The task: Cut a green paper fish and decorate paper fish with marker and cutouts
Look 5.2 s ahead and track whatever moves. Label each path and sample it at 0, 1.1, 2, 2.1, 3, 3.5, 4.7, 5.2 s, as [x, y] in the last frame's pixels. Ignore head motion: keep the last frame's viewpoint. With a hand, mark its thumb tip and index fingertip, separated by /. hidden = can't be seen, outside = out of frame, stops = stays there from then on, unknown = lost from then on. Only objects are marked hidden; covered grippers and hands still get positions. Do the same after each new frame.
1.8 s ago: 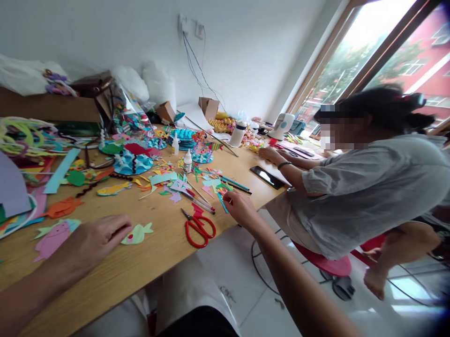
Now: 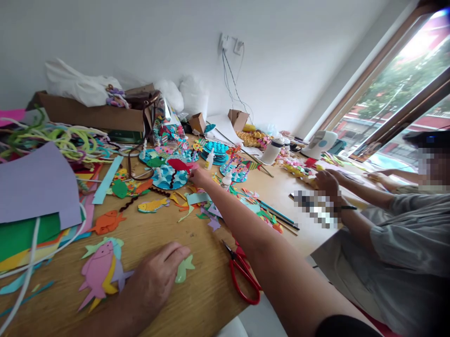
red-handled scissors: [241, 270] [241, 270] [241, 270] [241, 270] [241, 270] [241, 270] [274, 276] [259, 309]
small green paper piece: hidden hidden hidden hidden hidden [279, 213] [228, 263] [240, 270]
left hand: [168, 264]/[192, 254] [169, 260]/[186, 256] [210, 283]/[217, 268] [209, 283]/[214, 269] [202, 282]/[203, 271] [235, 265]/[222, 252] [236, 268]/[220, 265] [250, 275]/[234, 270]
right hand: [191, 179]/[190, 179] [207, 182]/[201, 182] [280, 237]/[277, 239] [283, 235]/[279, 236] [279, 220]/[272, 217] [277, 219]/[279, 220] [268, 288]/[260, 275] [251, 307]/[264, 318]

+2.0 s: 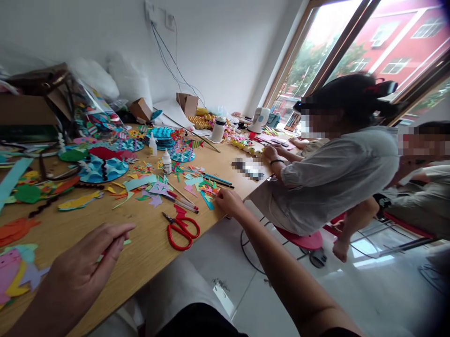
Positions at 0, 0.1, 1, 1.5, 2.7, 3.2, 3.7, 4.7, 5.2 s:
red-handled scissors: [180, 228] [180, 228] [180, 228] [180, 228] [193, 222] [181, 249] [181, 247] [178, 216] [170, 250]
small green paper piece: hidden hidden hidden [201, 176] [147, 223] [159, 225] [163, 225] [161, 224] [147, 218]
left hand: [123, 242]/[134, 229] [123, 242]/[132, 231] [125, 246]/[130, 239] [146, 221]/[145, 217] [149, 224]/[144, 228] [163, 225]/[157, 228] [166, 227]/[160, 230] [167, 224]/[161, 228] [152, 220]/[144, 221]
right hand: [218, 198]/[217, 200] [220, 195]/[218, 198] [218, 185]/[214, 185] [199, 180]/[203, 181] [186, 231]/[184, 226] [173, 249]/[187, 254] [174, 244]/[188, 254] [156, 228]/[169, 217] [156, 252]/[169, 254]

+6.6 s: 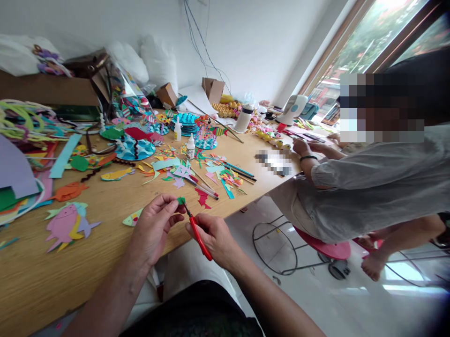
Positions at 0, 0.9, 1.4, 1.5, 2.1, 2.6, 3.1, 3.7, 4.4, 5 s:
red-handled scissors: [196, 231] [197, 232] [199, 234] [200, 234] [199, 233] [200, 234] [202, 234] [202, 232] [201, 198] [197, 228]
left hand: [185, 202]/[177, 201] [187, 204]/[183, 207] [187, 207]/[183, 209] [187, 206]/[182, 208] [186, 205]/[183, 206] [191, 210]/[188, 211] [190, 208]/[185, 209] [187, 208]/[181, 210] [190, 206]/[188, 213] [185, 204]/[179, 205]
right hand: [181, 224]/[198, 237] [182, 227]/[197, 238] [184, 228]/[201, 238] [184, 228]/[202, 238] [183, 228]/[199, 240] [184, 230]/[202, 239] [186, 230]/[203, 241] [185, 227]/[201, 239] [185, 208]/[194, 202] [184, 224]/[194, 231]

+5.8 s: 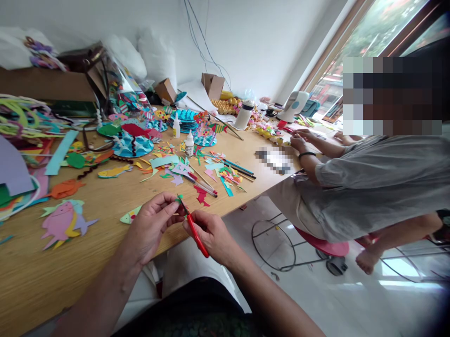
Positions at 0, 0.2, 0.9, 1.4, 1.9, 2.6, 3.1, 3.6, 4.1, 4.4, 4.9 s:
red-handled scissors: [194, 230] [195, 230] [197, 231] [196, 230] [206, 203] stops
small green paper piece: [179, 198] [179, 198] [179, 198] [177, 201] [161, 203] [156, 208] [149, 208] [143, 213] [138, 217] stops
left hand: [186, 203]/[180, 204] [185, 202]/[179, 203] [183, 202]/[178, 203] [183, 201]/[176, 203] [166, 204]/[161, 205] [159, 208]/[156, 212] [144, 205]/[145, 209] [113, 223]/[124, 224] [110, 230]/[129, 226] stops
right hand: [179, 223]/[193, 233] [180, 224]/[195, 234] [182, 226]/[200, 237] [183, 225]/[201, 237] [206, 206]/[212, 211] [160, 208]/[161, 210] [157, 207]/[154, 210] [146, 212]/[144, 217] [144, 217]/[142, 221] stops

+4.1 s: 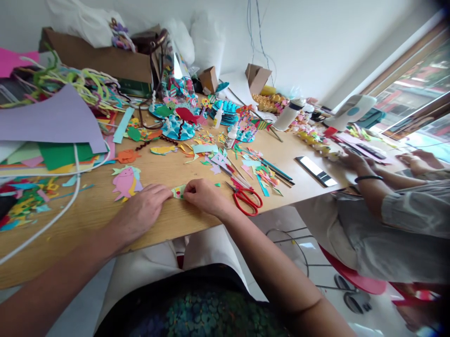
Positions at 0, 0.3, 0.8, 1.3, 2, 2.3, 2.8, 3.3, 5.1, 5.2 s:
right hand: [187, 195]/[183, 198] [187, 195]/[184, 198] [187, 195]/[184, 198] [187, 195]/[185, 197] [188, 194]/[185, 194] [188, 192]/[183, 195] [187, 192]/[183, 195] [185, 193]/[181, 196] [238, 236]/[235, 241] [242, 232]/[238, 237]

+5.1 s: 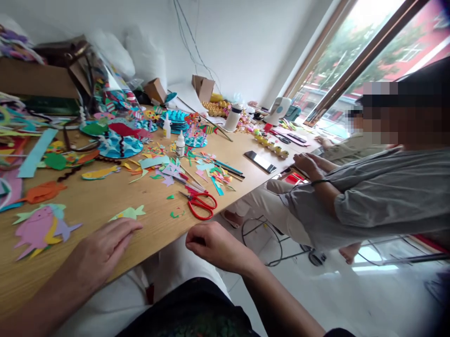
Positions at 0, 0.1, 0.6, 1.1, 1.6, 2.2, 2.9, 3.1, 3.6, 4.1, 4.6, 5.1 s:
right hand: [192, 246]/[189, 253] [196, 241]/[193, 247] [229, 193]/[226, 194] [235, 180]/[230, 177] [232, 180]/[232, 181] [233, 179]/[231, 181] [221, 170]/[217, 174] [193, 164]/[188, 168] [152, 153]/[148, 154] [146, 157]/[148, 156] [146, 157]/[146, 156] [140, 168]/[138, 169]

